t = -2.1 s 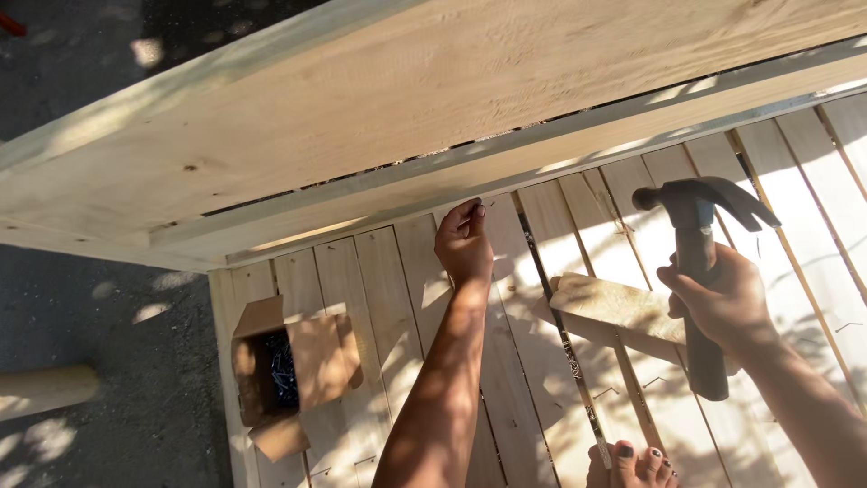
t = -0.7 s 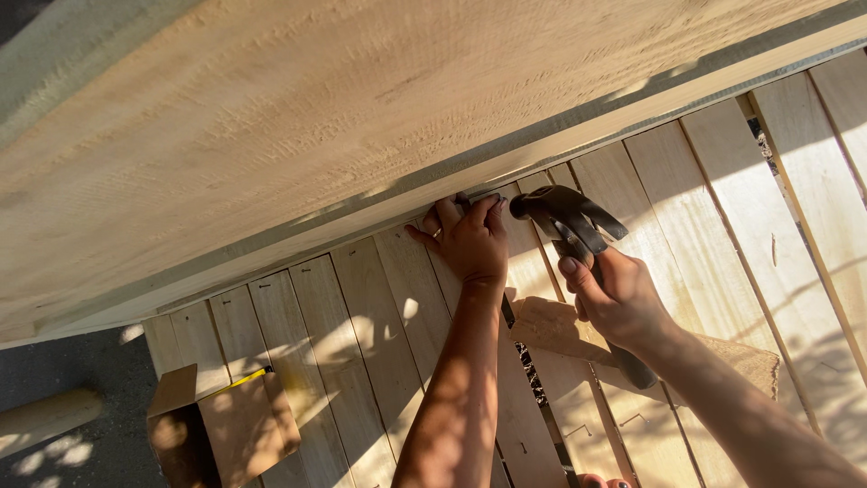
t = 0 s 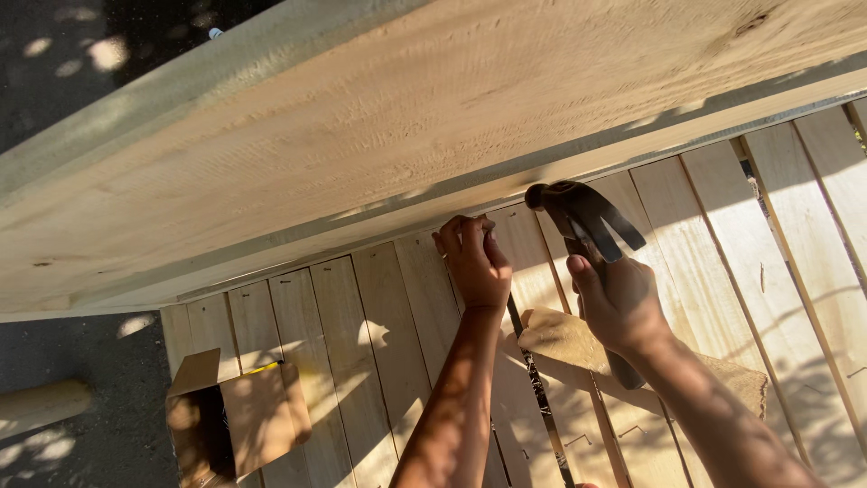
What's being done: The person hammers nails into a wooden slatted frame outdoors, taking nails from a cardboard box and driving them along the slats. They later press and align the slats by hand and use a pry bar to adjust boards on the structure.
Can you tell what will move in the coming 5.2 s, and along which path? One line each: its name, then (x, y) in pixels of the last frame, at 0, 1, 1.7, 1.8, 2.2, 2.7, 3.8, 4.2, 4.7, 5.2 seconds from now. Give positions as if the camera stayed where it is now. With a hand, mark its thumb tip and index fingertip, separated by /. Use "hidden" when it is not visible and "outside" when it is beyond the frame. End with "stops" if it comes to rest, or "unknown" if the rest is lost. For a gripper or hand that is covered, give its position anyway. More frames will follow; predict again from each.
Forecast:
claw hammer: (593, 268) (331, 387) (369, 384) (356, 394) (358, 380) (578, 321) (633, 306) (632, 305) (615, 280) (602, 280)
left hand: (490, 237)/(491, 224) (300, 387)/(271, 381) (225, 362)/(246, 362) (230, 365)/(247, 364) (302, 374)/(285, 338) (451, 293)/(445, 279) (529, 217)/(525, 221) (539, 219)/(533, 222) (540, 219)/(535, 223) (532, 284)/(537, 252)
right hand: (564, 252)/(576, 275) (269, 368)/(315, 374) (334, 399)/(351, 381) (322, 410)/(343, 392) (313, 394)/(345, 378) (537, 329)/(554, 311) (602, 300)/(613, 303) (603, 291)/(611, 303) (593, 254)/(595, 277) (581, 254)/(584, 273)

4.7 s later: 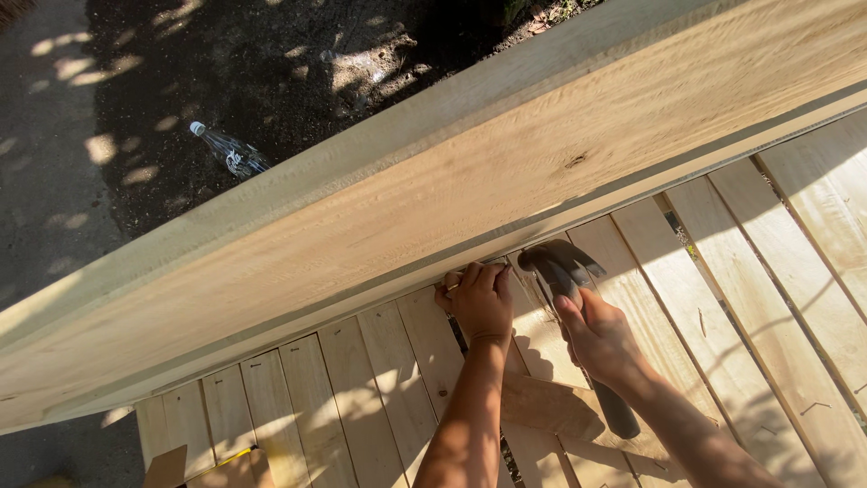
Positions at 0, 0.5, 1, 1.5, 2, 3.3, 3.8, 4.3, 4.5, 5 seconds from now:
claw hammer: (580, 323) (566, 325) (582, 317) (428, 371) (431, 398) (602, 355) (614, 345) (614, 349) (613, 348) (600, 328)
left hand: (506, 268)/(502, 272) (507, 331)/(509, 299) (503, 318)/(498, 295) (198, 470)/(205, 466) (209, 458)/(217, 454) (525, 330)/(524, 328) (534, 256)/(525, 253) (536, 258)/(529, 262) stops
right hand: (556, 299)/(562, 321) (542, 301)/(550, 318) (561, 280)/(563, 308) (395, 350)/(418, 368) (394, 381)/(414, 397) (563, 358)/(578, 354) (583, 337)/(596, 337) (582, 341)/(592, 342) (579, 339)/(591, 340) (585, 300)/(584, 326)

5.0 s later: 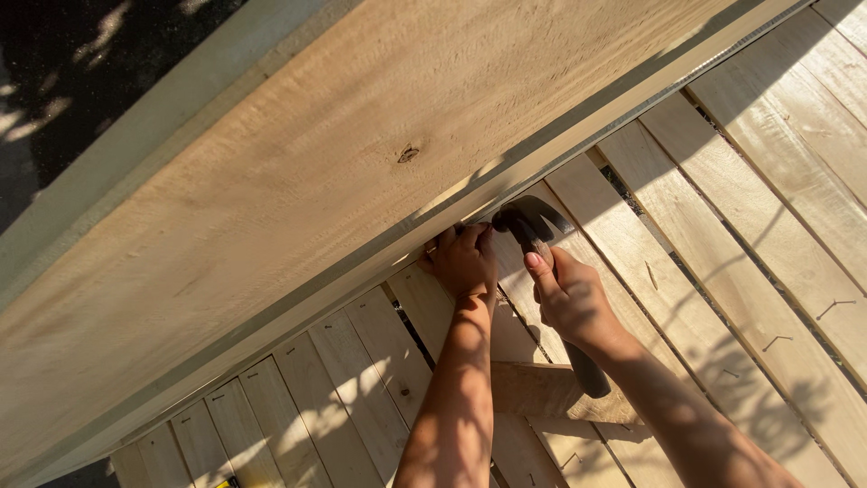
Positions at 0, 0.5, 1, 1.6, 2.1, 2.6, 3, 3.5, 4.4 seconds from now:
claw hammer: (551, 282) (550, 271) (549, 275) (380, 354) (799, 339) outside outside outside outside
cardboard box of nails: (228, 483) (228, 483) (228, 483) outside (650, 259) (841, 276) outside outside outside
left hand: (490, 228)/(483, 228) (501, 281)/(496, 255) (425, 308)/(410, 283) outside (647, 291)/(649, 297) (791, 255)/(794, 267) outside outside outside
right hand: (531, 257)/(536, 283) (524, 252)/(539, 267) (523, 252)/(533, 278) (343, 370)/(366, 365) (751, 323)/(764, 330) outside outside outside outside

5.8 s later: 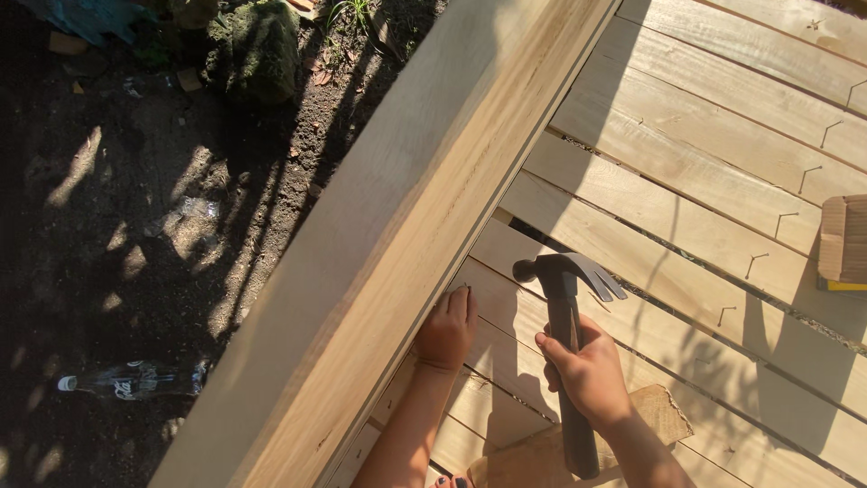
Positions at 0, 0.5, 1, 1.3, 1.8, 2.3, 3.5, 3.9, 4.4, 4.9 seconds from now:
claw hammer: (566, 346) (562, 352) (546, 352) (520, 341) (537, 332) (509, 337) outside outside (649, 297) (582, 270)
left hand: (468, 291)/(464, 294) (466, 288)/(462, 287) (466, 286)/(460, 283) (465, 287)/(458, 287) (490, 327)/(477, 307) (489, 329)/(474, 299) (833, 247)/(829, 243) outside (529, 257)/(527, 255) (530, 269)/(527, 268)
right hand: (536, 337)/(544, 339) (532, 347)/(538, 342) (531, 334)/(528, 354) (506, 324)/(514, 343) (517, 319)/(521, 342) (497, 317)/(509, 335) outside outside (611, 285)/(623, 293) (549, 272)/(566, 265)

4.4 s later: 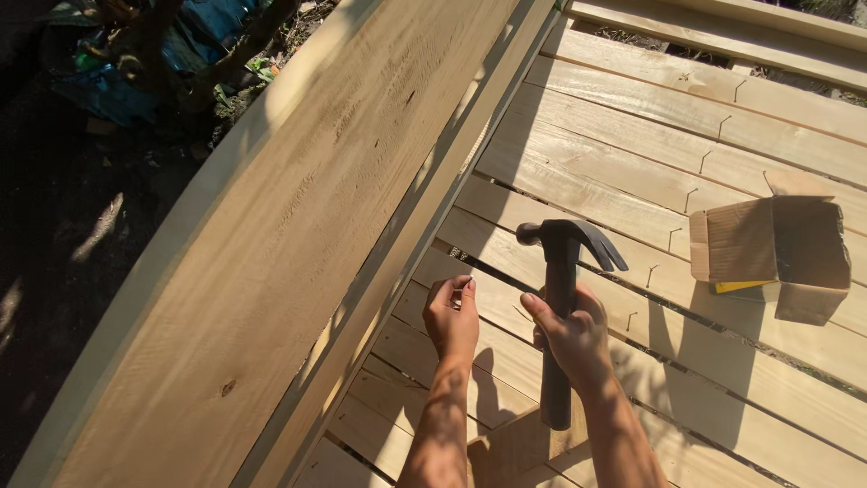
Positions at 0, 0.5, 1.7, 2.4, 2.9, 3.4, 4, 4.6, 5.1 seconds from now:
claw hammer: (559, 305) (509, 288) (502, 314) (488, 305) (485, 303) (477, 302) (575, 307) (866, 377) (851, 371)
left hand: (471, 281)/(470, 280) (470, 290)/(467, 290) (428, 274)/(427, 277) (430, 272)/(431, 273) (440, 284)/(436, 282) (458, 302)/(451, 296) (522, 269)/(519, 255) (718, 268)/(719, 266) (764, 263)/(762, 245)
right hand: (525, 297)/(541, 304) (480, 290)/(497, 284) (477, 317)/(489, 311) (477, 277)/(477, 304) (474, 276)/(475, 306) (465, 277)/(466, 304) (577, 273)/(559, 295) outside/(846, 350) (839, 329)/(810, 354)

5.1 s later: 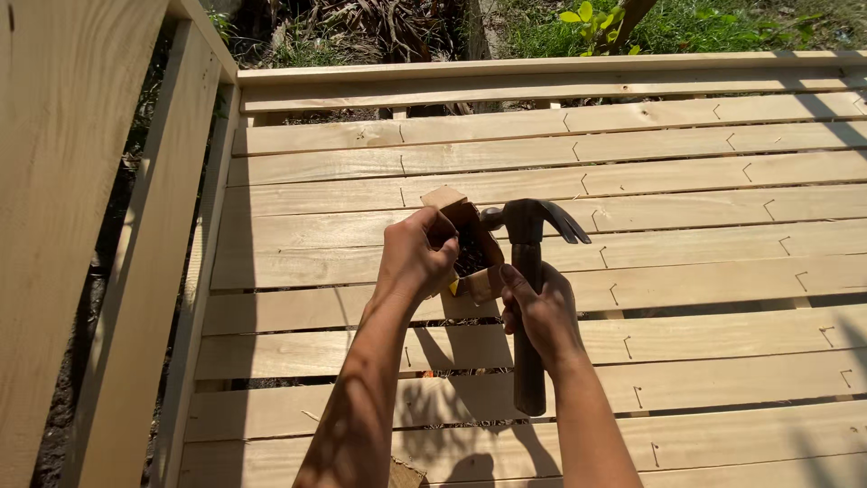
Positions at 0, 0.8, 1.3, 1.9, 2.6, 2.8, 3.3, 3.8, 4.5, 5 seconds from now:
claw hammer: (527, 291) (326, 373) (331, 368) (308, 371) (272, 353) (258, 345) (262, 350) (406, 283) (511, 172) (538, 204)
loose scrap wood plank: (405, 476) (405, 476) (405, 476) (405, 476) (405, 476) (405, 476) (405, 476) (401, 474) (544, 338) (568, 324)
left hand: (452, 243)/(446, 230) (222, 343)/(219, 344) (220, 342)/(219, 345) (230, 340)/(226, 343) (237, 336)/(224, 339) (259, 358)/(252, 355) (263, 358)/(254, 349) outside/(392, 412) (537, 273)/(486, 258) (429, 258)/(435, 254)
right hand: (504, 268)/(506, 292) (296, 378)/(313, 380) (302, 373)/(317, 374) (276, 376)/(294, 375) (242, 336)/(274, 354) (229, 334)/(259, 352) (232, 335)/(262, 354) (359, 267)/(395, 294) (491, 135)/(494, 172) (520, 171)/(521, 199)

